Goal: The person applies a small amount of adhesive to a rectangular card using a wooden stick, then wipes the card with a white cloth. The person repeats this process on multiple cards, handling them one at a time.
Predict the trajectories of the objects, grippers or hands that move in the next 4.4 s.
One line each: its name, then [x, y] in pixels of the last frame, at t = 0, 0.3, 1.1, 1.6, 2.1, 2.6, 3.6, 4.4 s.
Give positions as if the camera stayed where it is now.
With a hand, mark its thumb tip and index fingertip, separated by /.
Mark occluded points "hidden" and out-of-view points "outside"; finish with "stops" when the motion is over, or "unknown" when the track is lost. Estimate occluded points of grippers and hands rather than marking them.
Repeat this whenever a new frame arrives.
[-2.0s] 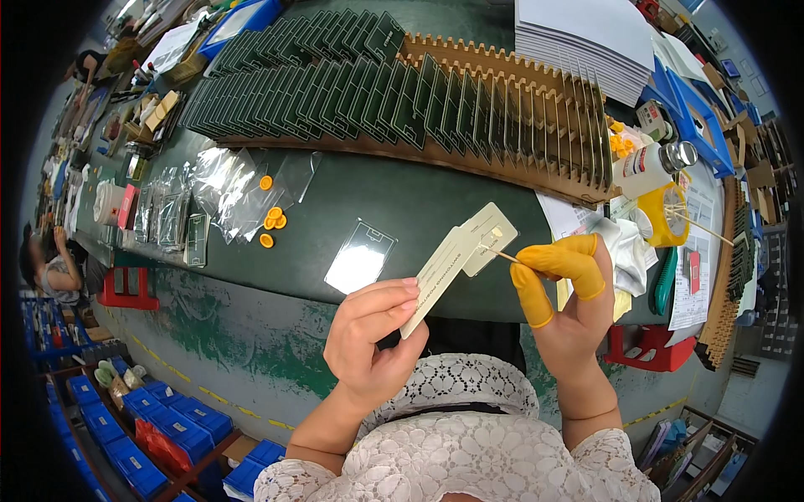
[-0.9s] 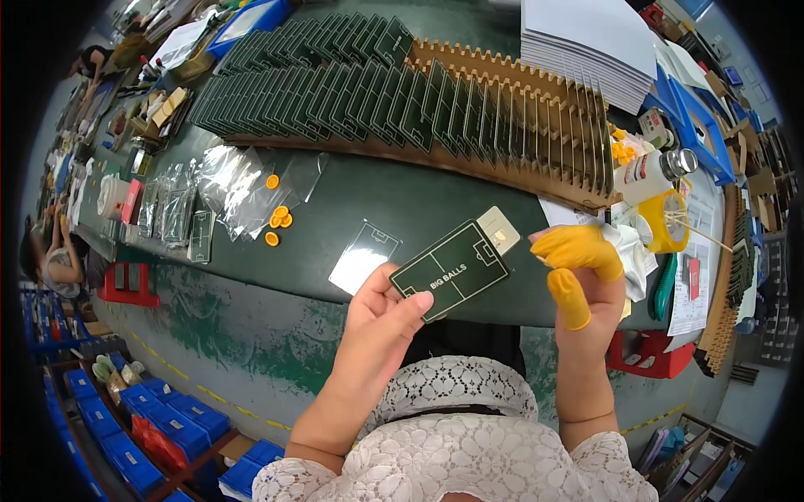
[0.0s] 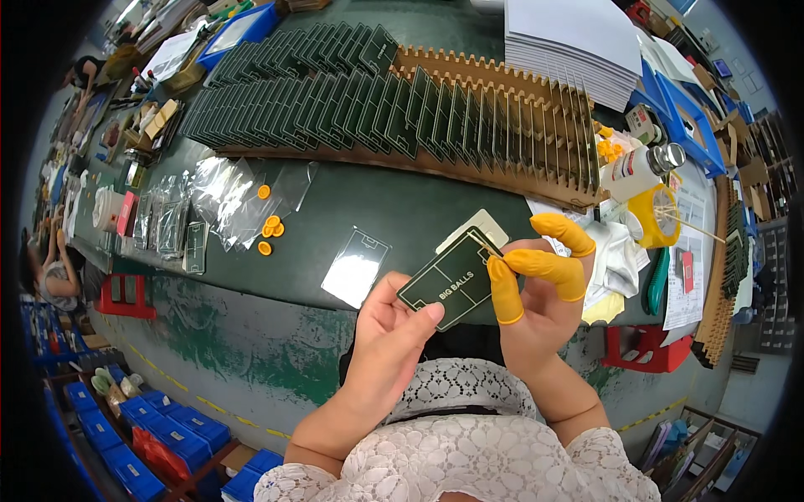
green soccer-pitch card with cream back: [454, 282] [451, 302] [349, 265] [296, 243] [339, 255] [379, 259] [430, 269] [421, 271]
thin wooden stick: [491, 251] [478, 275] hidden hidden [519, 229] [490, 258] [476, 299] [457, 295]
left hand: [438, 306]/[428, 281] [445, 318]/[423, 243] [315, 258]/[291, 220] [327, 264]/[306, 237] [343, 258]/[322, 239] [383, 267]/[364, 254] [414, 290]/[419, 271] [407, 287]/[415, 271]
right hand: [482, 271]/[511, 257] [475, 296]/[500, 280] [457, 294]/[436, 276] [468, 313]/[454, 295] [539, 242]/[551, 226] [500, 268]/[508, 256] [477, 316]/[494, 296] [466, 313]/[479, 293]

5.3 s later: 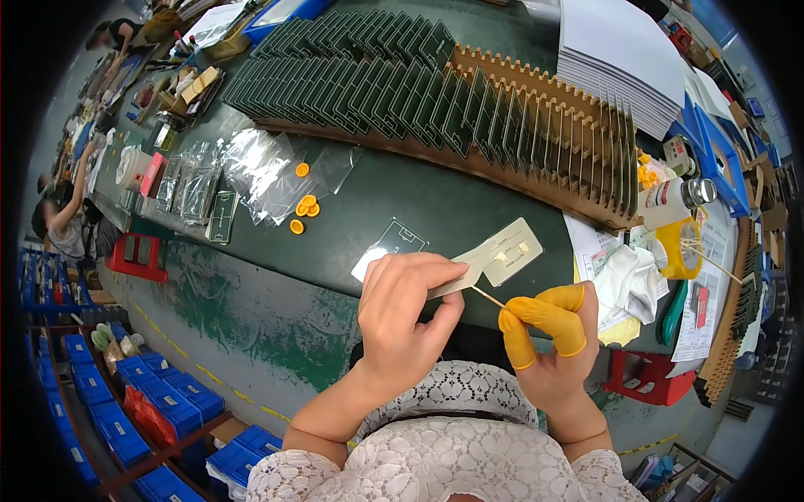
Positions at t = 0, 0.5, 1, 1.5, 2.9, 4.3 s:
green soccer-pitch card with cream back: [460, 272] [457, 275] [458, 275] [446, 273] [453, 211] [477, 258]
thin wooden stick: [494, 300] [494, 310] [489, 309] [499, 303] [615, 283] [496, 297]
left hand: [441, 284]/[454, 269] [444, 289]/[452, 273] [448, 293]/[454, 273] [430, 284]/[438, 273] [450, 240]/[451, 223] [465, 264]/[472, 257]
right hand: [497, 320]/[516, 301] [494, 326]/[514, 309] [493, 323]/[511, 306] [501, 321]/[525, 305] [604, 304]/[620, 299] [499, 316]/[522, 297]

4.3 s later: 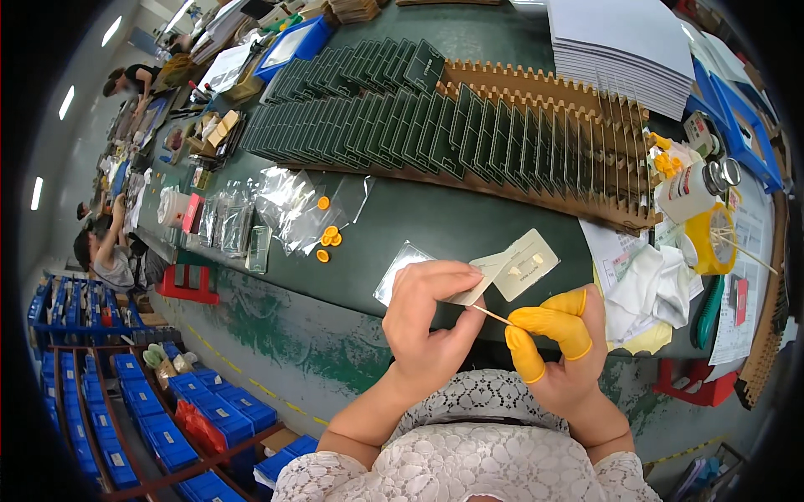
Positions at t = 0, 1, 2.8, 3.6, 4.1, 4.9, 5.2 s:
green soccer-pitch card with cream back: [477, 279] [479, 282] [474, 285] [470, 282] [462, 276] [441, 269] [452, 274]
thin wooden stick: [495, 316] [497, 317] [495, 321] [501, 310] [531, 302] [532, 281] [532, 281]
left hand: [469, 285]/[469, 280] [467, 289]/[469, 283] [468, 302]/[469, 281] [462, 291]/[465, 281] [452, 286]/[453, 276] [438, 278]/[431, 269] [449, 281]/[441, 273]
right hand: [502, 335]/[518, 316] [503, 335]/[520, 316] [501, 339]/[517, 320] [507, 332]/[523, 312] [527, 322]/[548, 304] [545, 299]/[554, 291] [542, 298]/[552, 289]

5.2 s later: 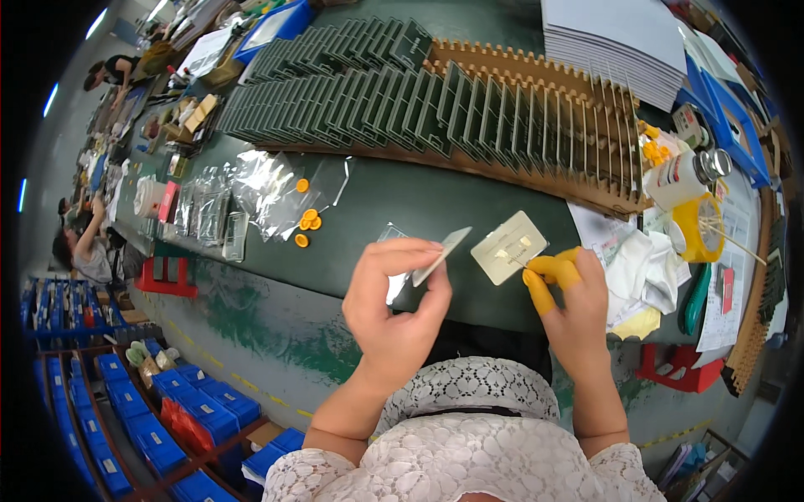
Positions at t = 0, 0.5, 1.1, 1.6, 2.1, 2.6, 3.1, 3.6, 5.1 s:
green soccer-pitch card with cream back: [440, 256] [457, 267] [458, 267] [458, 267] [456, 268] [454, 268] [454, 269] [455, 270] [426, 260]
thin wooden stick: [520, 264] [478, 318] [473, 310] [473, 308] [474, 307] [480, 300] [481, 297] [477, 301] [528, 255]
left hand: [436, 263]/[428, 255] [446, 274]/[446, 269] unknown
right hand: [531, 282]/[541, 272] [484, 334]/[500, 314] [481, 327]/[498, 308] [482, 327]/[496, 306] [482, 328]/[499, 308] [490, 320]/[508, 299] [489, 317]/[506, 295] [486, 320]/[502, 299] [540, 272]/[547, 260]

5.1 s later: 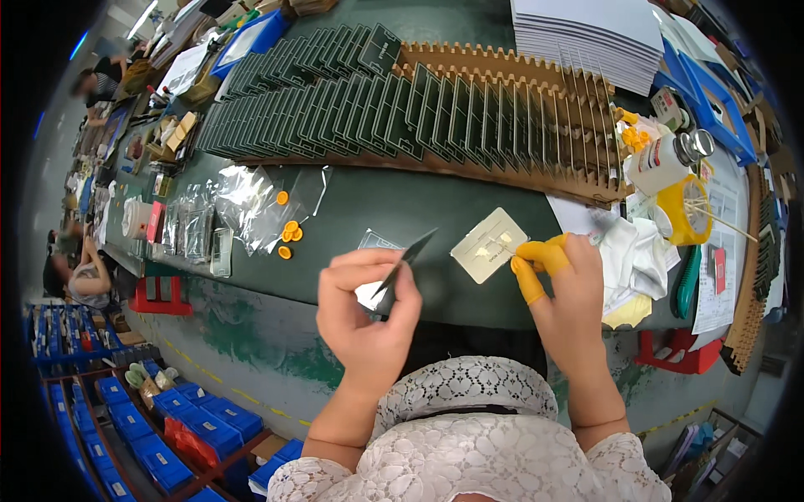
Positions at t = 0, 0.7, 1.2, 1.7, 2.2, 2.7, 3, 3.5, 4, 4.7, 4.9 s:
green soccer-pitch card with cream back: [403, 265] [403, 263] [428, 269] [429, 268] [429, 268] [424, 270] stops
thin wooden stick: [509, 252] [498, 260] [478, 304] [466, 301] [467, 306] [473, 300] [478, 279] [473, 277] [472, 278] [467, 285] [472, 281]
left hand: [404, 272]/[381, 270] [408, 274]/[380, 274] [430, 287]/[408, 289] unknown
right hand: [522, 268]/[528, 256] [514, 276]/[522, 269] [487, 323]/[502, 301] [479, 322]/[492, 297] [478, 323]/[494, 300] [486, 315]/[500, 297] [493, 298]/[507, 280] [488, 294]/[504, 277] [488, 293]/[503, 276] [481, 302]/[495, 282] [485, 300]/[500, 280]

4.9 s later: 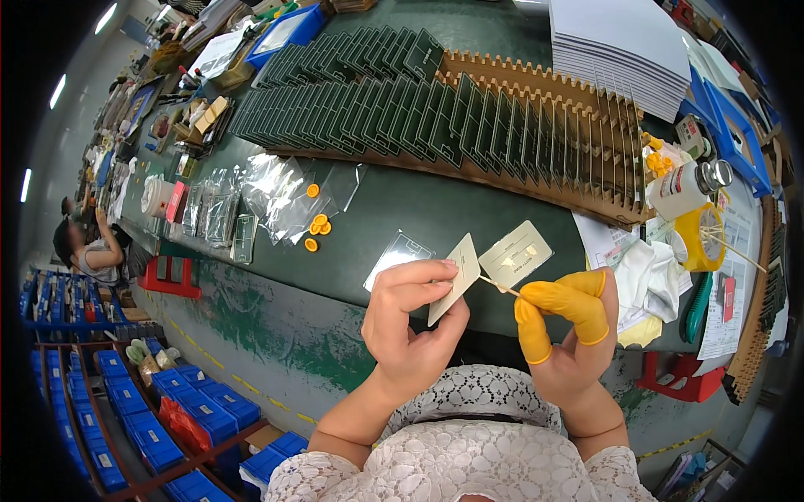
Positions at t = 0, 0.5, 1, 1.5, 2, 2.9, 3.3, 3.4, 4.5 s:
thin wooden stick: [502, 287] [499, 290] [491, 305] [489, 316] [490, 316] [507, 294] [502, 292] stops
right hand: [512, 307]/[530, 288] [509, 309]/[526, 291] [502, 321]/[517, 302] [499, 330]/[515, 310] [499, 328]/[515, 307] [514, 315]/[533, 295] [510, 311]/[526, 293] stops

